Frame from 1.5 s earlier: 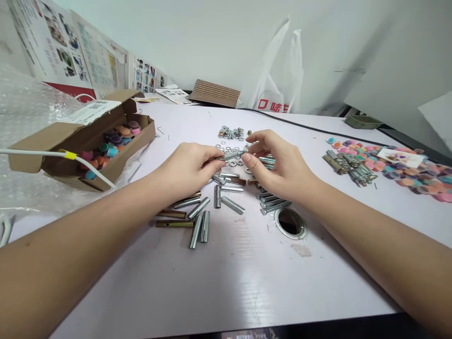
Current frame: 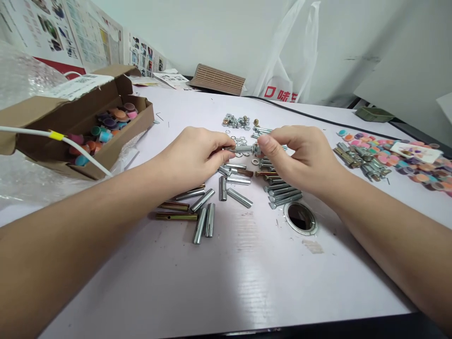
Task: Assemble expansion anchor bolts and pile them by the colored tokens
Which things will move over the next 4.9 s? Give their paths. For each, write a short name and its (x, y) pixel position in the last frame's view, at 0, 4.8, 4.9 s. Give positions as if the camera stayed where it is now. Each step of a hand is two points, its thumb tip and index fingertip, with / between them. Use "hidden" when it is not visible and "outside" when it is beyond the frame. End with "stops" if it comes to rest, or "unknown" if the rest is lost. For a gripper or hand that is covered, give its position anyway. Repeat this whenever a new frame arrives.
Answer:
left hand: (232, 154)/(232, 156) (237, 159)/(238, 144) (238, 156)/(237, 145)
right hand: (258, 143)/(260, 158) (255, 147)/(253, 145) (253, 150)/(252, 146)

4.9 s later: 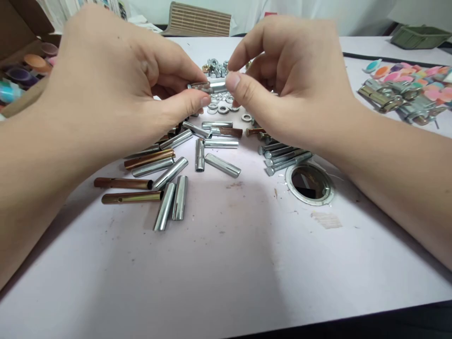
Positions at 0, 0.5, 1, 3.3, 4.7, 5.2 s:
silver expansion anchor bolt: (213, 86) (329, 4) (381, 89) hidden hidden hidden
dull brass threaded bolt: hidden (280, 137) (280, 137) hidden (149, 27) (175, 67)
left hand: (208, 101)/(209, 89) (202, 81)/(193, 104) (200, 89)/(197, 110) (196, 87)/(199, 107) (180, 58)/(181, 57) (188, 86)/(195, 91)
right hand: (231, 86)/(229, 82) outside/(343, 24) outside/(402, 61) unknown

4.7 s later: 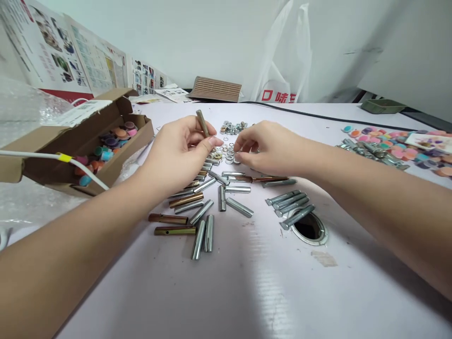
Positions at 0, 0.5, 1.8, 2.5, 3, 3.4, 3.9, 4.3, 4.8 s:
dull brass threaded bolt: (203, 124) (211, 139) (185, 117) (176, 105) (183, 111) (211, 132) (211, 134) (212, 137) (217, 132)
gold anchor sleeve: hidden hidden hidden (194, 170) (198, 158) (221, 117) (228, 117) (217, 129) (221, 129)
left hand: (218, 140)/(218, 137) (220, 151)/(223, 153) (198, 132)/(201, 126) (190, 122)/(191, 109) (196, 128)/(197, 121) (214, 144)/(215, 145) (213, 146)/(215, 146) (217, 145)/(216, 128) (236, 145)/(233, 120)
right hand: (240, 159)/(237, 158) (228, 161)/(236, 162) (226, 156)/(231, 158) (205, 175)/(210, 181) (206, 162)/(217, 165) (229, 106)/(232, 113) (233, 101)/(236, 109) (215, 115)/(225, 123) (202, 112)/(210, 120)

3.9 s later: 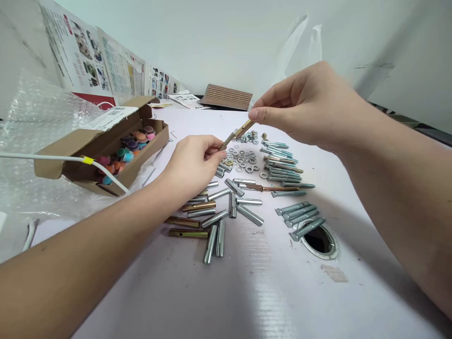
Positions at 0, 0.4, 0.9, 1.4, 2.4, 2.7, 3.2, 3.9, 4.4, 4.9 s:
dull brass threaded bolt: (227, 142) (229, 146) (238, 143) (231, 132) (224, 138) (230, 148) (233, 151) (232, 147) (218, 147) (220, 150)
gold anchor sleeve: (244, 128) (234, 139) (239, 140) (231, 128) (224, 141) (229, 150) (232, 152) (231, 149) (219, 149) (221, 152)
silver flat washer: hidden hidden hidden hidden (247, 148) (245, 138) (243, 140) (234, 136) (214, 138) (217, 140)
left hand: (227, 153)/(228, 153) (232, 153)/(230, 137) (252, 155)/(249, 131) (245, 146)/(244, 133) (238, 158)/(235, 146) (230, 161)/(237, 155) (233, 161)/(240, 156) (242, 165)/(242, 154) (238, 164)/(237, 152) (238, 167)/(240, 155)
right hand: (251, 114)/(252, 121) (234, 126)/(241, 133) (226, 125)/(230, 131) (244, 134)/(245, 139) (245, 155)/(255, 156) (244, 140)/(252, 145) (240, 140)/(249, 143) (246, 133)/(252, 136) (246, 166)/(244, 165) (246, 162)/(247, 165)

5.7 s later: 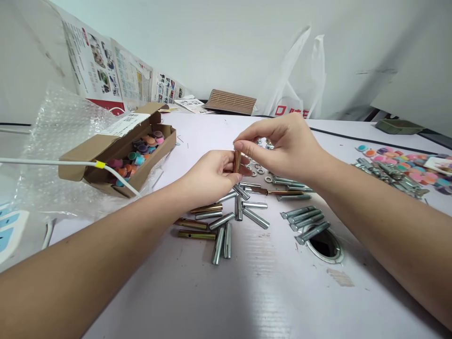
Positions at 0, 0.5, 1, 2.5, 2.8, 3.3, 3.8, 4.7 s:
dull brass threaded bolt: (237, 160) (229, 155) (230, 156) (241, 144) (244, 145) (245, 150) (247, 153) (250, 157)
gold anchor sleeve: (237, 162) (229, 157) (229, 158) (241, 144) (244, 145) (245, 150) (247, 153) (250, 157)
silver hex nut: hidden hidden (255, 142) (252, 137) (259, 141) (263, 146) (265, 151) (263, 163)
left hand: (245, 177)/(252, 177) (239, 169)/(243, 160) (240, 171)/(244, 162) (233, 155)/(243, 148) (230, 156)/(243, 148) (230, 156)/(244, 151) (231, 157)/(245, 150) (246, 157)/(254, 153)
right hand: (241, 148)/(235, 155) (252, 142)/(249, 140) (252, 145)/(250, 142) (247, 134)/(250, 136) (244, 135)/(264, 149) (250, 129)/(270, 159) (252, 130)/(275, 164) (262, 163)/(259, 175)

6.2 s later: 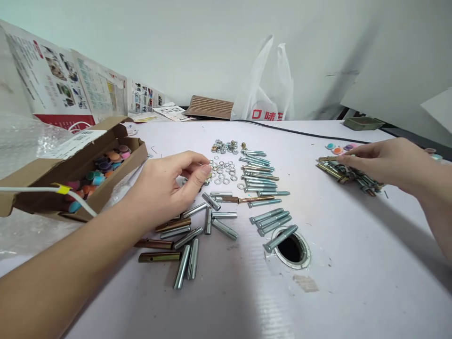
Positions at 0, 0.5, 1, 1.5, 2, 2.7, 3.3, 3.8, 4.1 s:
shiny brass threaded bolt: (256, 199) (256, 199) (256, 199) (256, 199) (247, 198) (227, 176) (217, 152) (182, 146) (176, 144)
left hand: (207, 171)/(209, 167) (207, 173)/(210, 170) (194, 168)/(196, 164) (187, 172)/(188, 163) (195, 171)/(200, 163) (210, 184)/(218, 167) (211, 168)/(212, 185) (193, 156)/(195, 160) (192, 152)/(193, 155)

